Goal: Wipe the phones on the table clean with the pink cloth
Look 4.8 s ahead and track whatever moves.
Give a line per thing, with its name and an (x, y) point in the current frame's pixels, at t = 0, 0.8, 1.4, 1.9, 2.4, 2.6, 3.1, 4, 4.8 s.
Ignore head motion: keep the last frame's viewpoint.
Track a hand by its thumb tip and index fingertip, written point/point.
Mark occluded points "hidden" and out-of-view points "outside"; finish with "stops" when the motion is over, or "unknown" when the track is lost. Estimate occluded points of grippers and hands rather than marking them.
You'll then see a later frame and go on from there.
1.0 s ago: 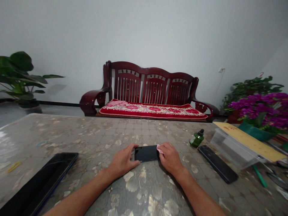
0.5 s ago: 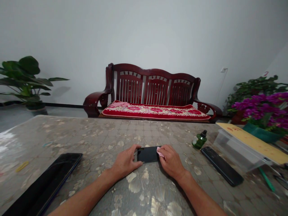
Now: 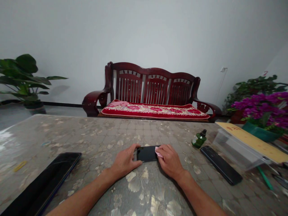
blue smartphone: (149, 154) (149, 153) (150, 153) (150, 153) (150, 153) (150, 152) (150, 152) (154, 155) (156, 152)
small pink cloth: (158, 151) (158, 155) (161, 155) (161, 153) (157, 154) (161, 150) (157, 147) (156, 153) (153, 155)
left hand: (138, 162)/(139, 149) (138, 161)/(139, 148) (138, 161)/(139, 149) (138, 161)/(140, 149) (139, 161)/(139, 150) (139, 161)/(139, 151) (142, 167)/(141, 159) (146, 167)/(146, 168) (147, 171)/(151, 171)
right hand: (159, 154)/(155, 153) (160, 158)/(155, 158) (164, 159)/(160, 159) (164, 157)/(158, 156) (160, 158)/(155, 156) (163, 154)/(158, 152) (160, 150)/(154, 147) (158, 156)/(154, 157) (156, 157)/(152, 158)

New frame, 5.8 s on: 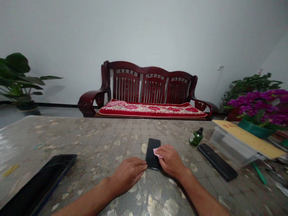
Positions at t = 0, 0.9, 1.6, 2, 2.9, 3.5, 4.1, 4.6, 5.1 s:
small pink cloth: (157, 152) (158, 157) (151, 159) (157, 159) (156, 164) (157, 159) (157, 151) stops
left hand: (143, 171)/(149, 170) (142, 171)/(149, 169) (143, 171)/(148, 170) (143, 171)/(148, 170) (143, 170)/(148, 170) (142, 170)/(148, 169) (143, 171)/(149, 168) (146, 154)/(147, 147) unknown
right hand: (160, 157)/(155, 157) (164, 162)/(160, 162) (156, 165)/(151, 164) (162, 165)/(158, 164) (163, 170)/(157, 170) (163, 162)/(158, 162) (162, 155)/(156, 154) (160, 156)/(154, 153) (160, 153)/(154, 151)

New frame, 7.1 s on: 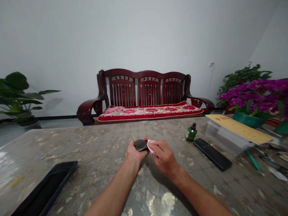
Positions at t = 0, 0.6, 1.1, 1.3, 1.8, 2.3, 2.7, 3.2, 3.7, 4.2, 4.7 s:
blue smartphone: (141, 145) (140, 145) (140, 145) (141, 145) (140, 145) (140, 145) (141, 145) (140, 145) (142, 142) (152, 149) (149, 154)
small pink cloth: (150, 145) (145, 150) (147, 149) (151, 145) (149, 147) (147, 151) (149, 149) (147, 151) (164, 141) (165, 139) (157, 144)
left hand: (135, 140)/(141, 136) (135, 140)/(142, 137) (135, 140)/(141, 137) (134, 140)/(141, 137) (135, 140)/(140, 138) (136, 140)/(142, 138) (136, 139)/(141, 137) (137, 140)/(140, 139) (146, 136)/(144, 136) (157, 158)/(153, 144) (155, 158)/(151, 145)
right hand: (153, 150)/(146, 145) (150, 154)/(142, 150) (152, 153)/(144, 149) (155, 149)/(147, 146) (154, 152)/(146, 148) (152, 154)/(144, 151) (155, 153)/(146, 150) (153, 155)/(144, 152) (165, 142)/(160, 138) (165, 139)/(164, 137) (156, 144)/(154, 142)

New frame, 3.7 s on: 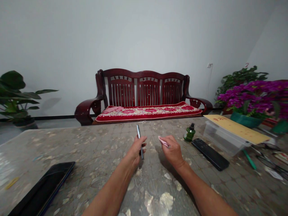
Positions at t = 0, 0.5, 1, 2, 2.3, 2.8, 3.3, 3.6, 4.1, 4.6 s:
blue smartphone: (140, 142) (151, 149) (148, 154) (146, 162) (149, 162) stops
small pink cloth: (162, 141) (164, 139) (155, 144) (153, 151) (154, 147) (153, 149) stops
left hand: (145, 136)/(143, 136) (155, 158)/(151, 144) (154, 158)/(150, 146) (144, 179)/(148, 165) (143, 176)/(148, 168) stops
right hand: (164, 143)/(159, 138) (163, 139)/(162, 137) (154, 144)/(152, 143) (156, 153)/(152, 155) (157, 150)/(153, 150) (157, 151)/(151, 151) (157, 151)/(152, 152) (156, 153)/(152, 154) (157, 152)/(151, 153) (156, 154)/(152, 156)

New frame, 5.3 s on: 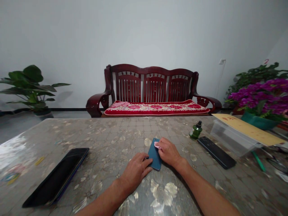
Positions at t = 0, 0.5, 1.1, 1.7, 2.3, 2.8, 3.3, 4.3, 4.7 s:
blue smartphone: (155, 154) (155, 154) (155, 155) (156, 155) (156, 157) (154, 158) (154, 158) (153, 159) (152, 161)
small pink cloth: (157, 145) (157, 144) (156, 148) (156, 141) (154, 143) (153, 143) (153, 144) (150, 149) (145, 150)
left hand: (150, 167)/(153, 162) (149, 167)/(153, 162) (149, 168)/(153, 164) (150, 170)/(154, 168) (154, 175)/(156, 171) (152, 178)/(157, 172) (152, 178)/(157, 171) (151, 178)/(155, 174) (149, 178)/(155, 173)
right hand: (161, 148)/(156, 148) (162, 148)/(156, 149) (162, 151)/(156, 153) (159, 144)/(153, 141) (156, 143)/(151, 142) (153, 144)/(149, 143) (155, 145)/(150, 146) (153, 148)/(150, 153) (150, 150)/(146, 156)

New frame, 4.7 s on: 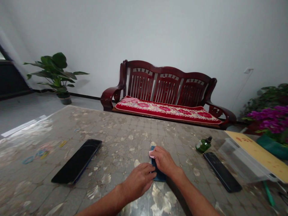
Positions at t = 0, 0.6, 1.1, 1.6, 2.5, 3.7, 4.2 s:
small pink cloth: (151, 154) (151, 159) (160, 148) (162, 146) (162, 160) (158, 153) (161, 155)
right hand: (155, 155)/(151, 160) (154, 160)/(151, 163) (162, 150)/(157, 151) (166, 147)/(160, 149) (166, 162)/(161, 164) (162, 156)/(156, 157) (165, 158)/(159, 160)

